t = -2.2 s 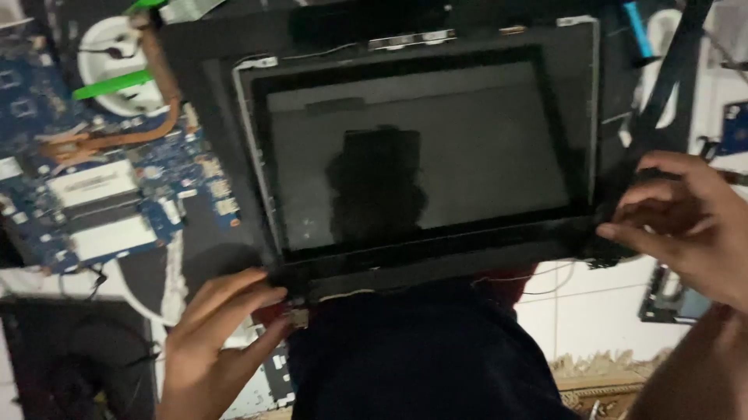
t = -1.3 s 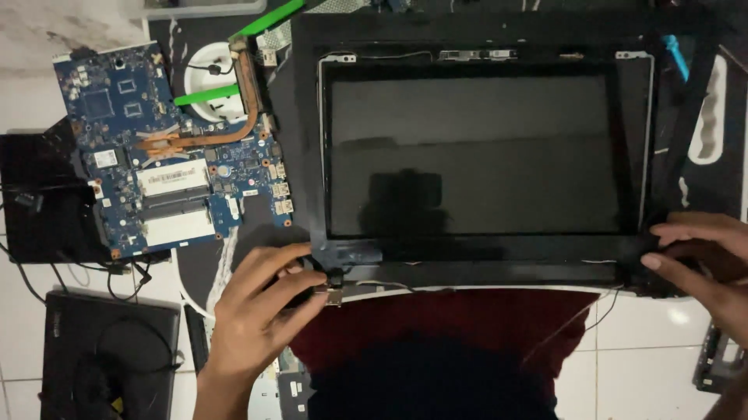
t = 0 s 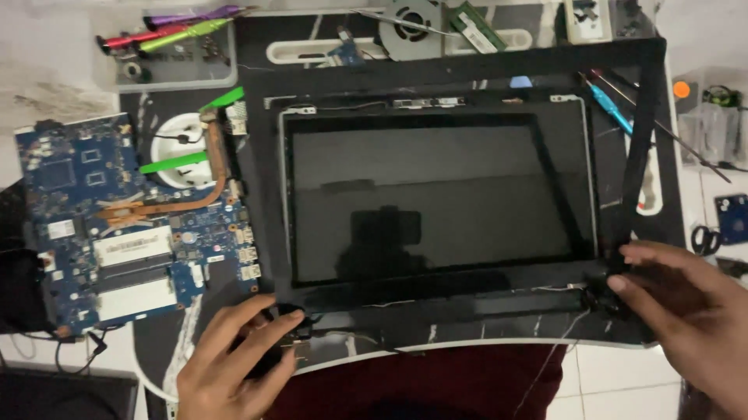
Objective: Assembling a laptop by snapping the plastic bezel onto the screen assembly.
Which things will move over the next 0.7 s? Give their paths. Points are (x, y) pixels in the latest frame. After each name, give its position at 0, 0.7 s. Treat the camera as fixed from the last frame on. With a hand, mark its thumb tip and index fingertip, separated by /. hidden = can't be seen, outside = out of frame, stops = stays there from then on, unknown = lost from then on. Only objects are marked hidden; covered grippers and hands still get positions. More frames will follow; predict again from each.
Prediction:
black plastic screen bezel: (450, 181) (391, 192)
left hand: (290, 355)/(295, 320) (248, 341)/(224, 320)
right hand: (623, 289)/(630, 256) (617, 295)/(609, 270)

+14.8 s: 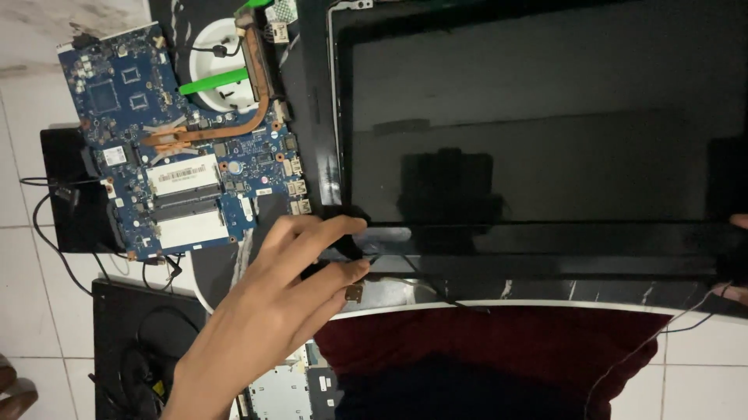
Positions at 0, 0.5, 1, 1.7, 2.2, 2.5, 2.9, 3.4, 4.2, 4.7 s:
black plastic screen bezel: (543, 111) (551, 113) (549, 120) (515, 133) (512, 126) (519, 124) (524, 120) (513, 119) (531, 121) (511, 127)
left hand: (351, 296)/(363, 280) (350, 296)/(366, 274) (364, 295)/(362, 283) (382, 291)/(395, 254) (403, 297)/(412, 250) (531, 298)/(551, 251) (598, 269)/(620, 243) (657, 271)/(707, 228) (678, 264)/(715, 217) (690, 275)/(733, 229)

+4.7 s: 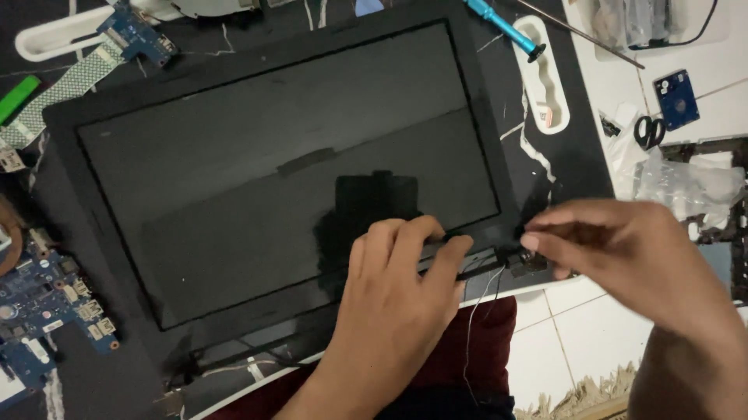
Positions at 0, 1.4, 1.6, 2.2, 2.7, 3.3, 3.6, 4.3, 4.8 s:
black plastic screen bezel: (298, 178) (293, 177) (293, 160) (299, 166) (296, 168) (293, 172) (296, 171) (310, 177) (298, 171)
left hand: (455, 283)/(465, 241) (444, 254)/(487, 212) (447, 254)/(486, 221) (492, 261)/(500, 240) (494, 246)/(497, 234) (480, 259)/(486, 243) (449, 283)/(456, 257) (370, 308)/(381, 289) (446, 248)/(448, 247)
right hand: (536, 253)/(534, 235) (514, 249)/(522, 200) (522, 246)/(527, 197) (521, 242)/(524, 164) (522, 237)/(525, 191) (539, 287)/(524, 232) (535, 275)/(528, 244) (511, 302)/(495, 260) (529, 245)/(528, 208)

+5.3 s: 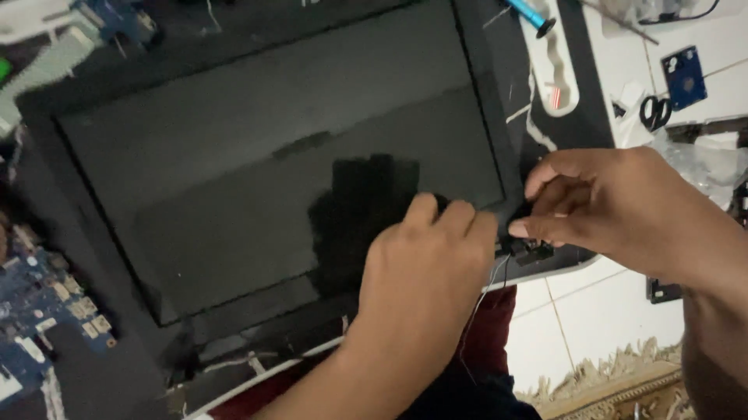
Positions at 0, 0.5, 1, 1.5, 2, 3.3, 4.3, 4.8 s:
black plastic screen bezel: (292, 161) (290, 159) (286, 164) (290, 168) (386, 109) (237, 246) (232, 224) (236, 208)
left hand: (455, 254)/(472, 249) (374, 286)/(397, 262) (343, 304)/(361, 280) (362, 313)/(369, 297) outside outside/(101, 412) outside outside/(92, 404)
right hand: (531, 239)/(537, 215) (546, 245)/(535, 216) (543, 246)/(529, 216) (538, 273)/(520, 242) (559, 220)/(561, 219) (181, 395)/(149, 383) (191, 385)/(156, 371) (203, 394)/(159, 367)

